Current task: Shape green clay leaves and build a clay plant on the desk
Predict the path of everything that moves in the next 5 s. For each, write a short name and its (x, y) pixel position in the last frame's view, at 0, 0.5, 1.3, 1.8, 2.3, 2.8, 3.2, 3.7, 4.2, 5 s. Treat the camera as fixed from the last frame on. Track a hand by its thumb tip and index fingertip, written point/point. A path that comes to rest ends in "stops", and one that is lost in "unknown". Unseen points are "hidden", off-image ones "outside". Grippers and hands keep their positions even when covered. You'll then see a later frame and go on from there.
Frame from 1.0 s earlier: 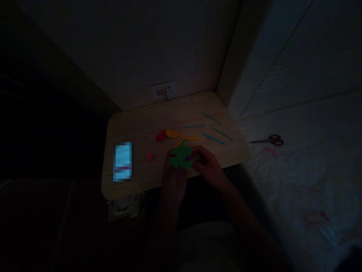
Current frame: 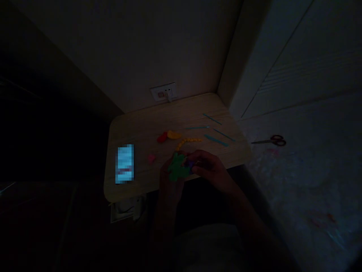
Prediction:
green clay leafy plant with purple base: (181, 165) (186, 161) (186, 158) (182, 164) (187, 163) (188, 161) (190, 155) (193, 150) (192, 154) (188, 153)
left hand: (184, 164)/(183, 156) (182, 168)/(181, 152) (185, 162)/(181, 150) (178, 166)/(174, 156) (178, 167)/(182, 161) (180, 167)/(184, 160) (177, 171)/(174, 154) (184, 162)/(177, 149) (188, 161)/(182, 154) (188, 160)/(182, 156)
right hand: (190, 170)/(189, 162) (197, 162)/(197, 156) (194, 163)/(195, 155) (191, 165)/(193, 157) (191, 165)/(193, 158) (191, 164)/(193, 158) (192, 161)/(194, 152) (191, 159)/(197, 152) (190, 166)/(194, 153) (197, 160)/(191, 144)

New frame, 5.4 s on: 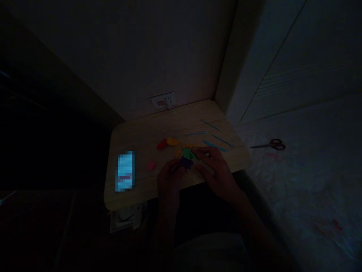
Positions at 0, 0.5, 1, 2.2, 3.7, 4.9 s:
green clay leafy plant with purple base: (187, 158) (193, 160) (197, 155) (199, 157) (200, 158) (191, 156)
left hand: (185, 166)/(180, 160) (193, 166)/(186, 164) (198, 165)/(189, 160) (203, 167)/(190, 162) (180, 171)/(180, 166) (179, 170)/(181, 169)
right hand: (197, 166)/(190, 150) (206, 160)/(203, 153) (210, 148)/(205, 148) (210, 153)/(210, 150) (214, 157)/(214, 151) (191, 162)/(196, 152)

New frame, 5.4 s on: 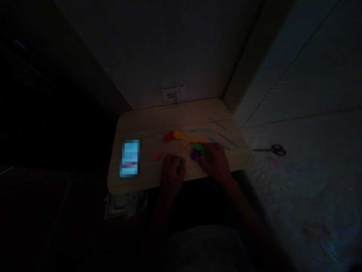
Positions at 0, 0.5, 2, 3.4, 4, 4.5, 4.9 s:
green clay leafy plant with purple base: (197, 151) (197, 152) (197, 151) (193, 155) (195, 157) stops
small green clay piece: (183, 161) (186, 162) (218, 149) hidden hidden (207, 152) (209, 155)
left hand: (182, 163)/(184, 161) (183, 164)/(186, 162) (199, 158)/(190, 145) (197, 163)/(190, 151) (199, 164)/(191, 153) (200, 167)/(189, 153) (199, 167)/(188, 154)
right hand: (198, 157)/(201, 145) (202, 163)/(204, 154) (217, 149)/(216, 148) (207, 147)/(203, 148) (205, 150)/(203, 150) (206, 152)/(204, 150) (208, 156)/(205, 153)

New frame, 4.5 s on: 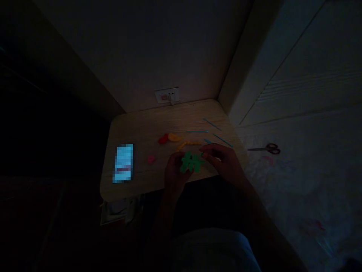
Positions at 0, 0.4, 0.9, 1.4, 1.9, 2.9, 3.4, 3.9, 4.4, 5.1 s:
left hand: (196, 170)/(184, 155) (195, 170)/(183, 157) (197, 170)/(185, 155) (198, 169)/(185, 154) (199, 171)/(189, 155) (190, 166)/(179, 154) (183, 163)/(180, 155) (187, 168)/(180, 155) (190, 171)/(178, 152) (186, 167)/(177, 149)
right hand: (201, 155)/(199, 153) (203, 159)/(200, 155) (200, 161)/(198, 159) (202, 153)/(201, 157) (200, 156)/(202, 160) (207, 154)/(209, 156) (203, 157)/(204, 155) (204, 159)/(203, 156) (203, 162)/(202, 159) (202, 158)/(200, 154)

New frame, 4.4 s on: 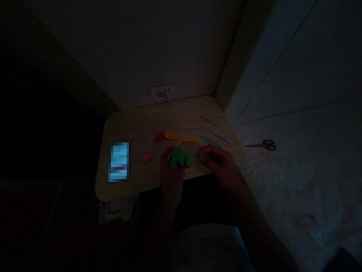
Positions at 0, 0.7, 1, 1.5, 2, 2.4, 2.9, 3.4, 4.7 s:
small green clay piece: (200, 156) (199, 152) (199, 151) (196, 149) (197, 151) (197, 156) (198, 162) hidden (196, 167)
left hand: (187, 169)/(174, 150) (182, 165)/(173, 147) (187, 166)/(175, 150) (183, 161)/(170, 147) (183, 161)/(174, 152) (184, 163)/(180, 155) (197, 164)/(198, 162) (198, 168)/(200, 165) (197, 170)/(199, 163)
right hand: (199, 159)/(198, 156) (198, 155)/(197, 151) (199, 154)/(197, 151) (196, 146)/(194, 146) (198, 150)/(196, 148) (196, 154)/(194, 152) (197, 164)/(199, 163) (196, 166)/(199, 163) (197, 168)/(201, 165)

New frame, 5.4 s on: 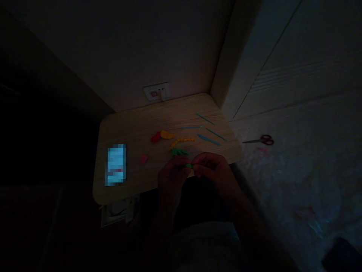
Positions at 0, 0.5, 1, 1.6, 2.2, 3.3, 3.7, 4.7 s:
small green clay piece: (189, 166) (190, 163) (187, 164) (197, 162) (205, 161) hidden hidden hidden
left hand: (190, 167)/(188, 164) (190, 166)/(188, 166) (190, 167)/(187, 160) (187, 164)/(187, 161) (199, 168)/(200, 160) (203, 172)/(207, 158) stops
right hand: (190, 168)/(194, 165) (190, 161)/(194, 162) (188, 165)/(189, 160) (191, 165)/(189, 163) (207, 161)/(205, 161) (216, 161)/(207, 155) (212, 160)/(207, 158) (212, 140)/(210, 139)

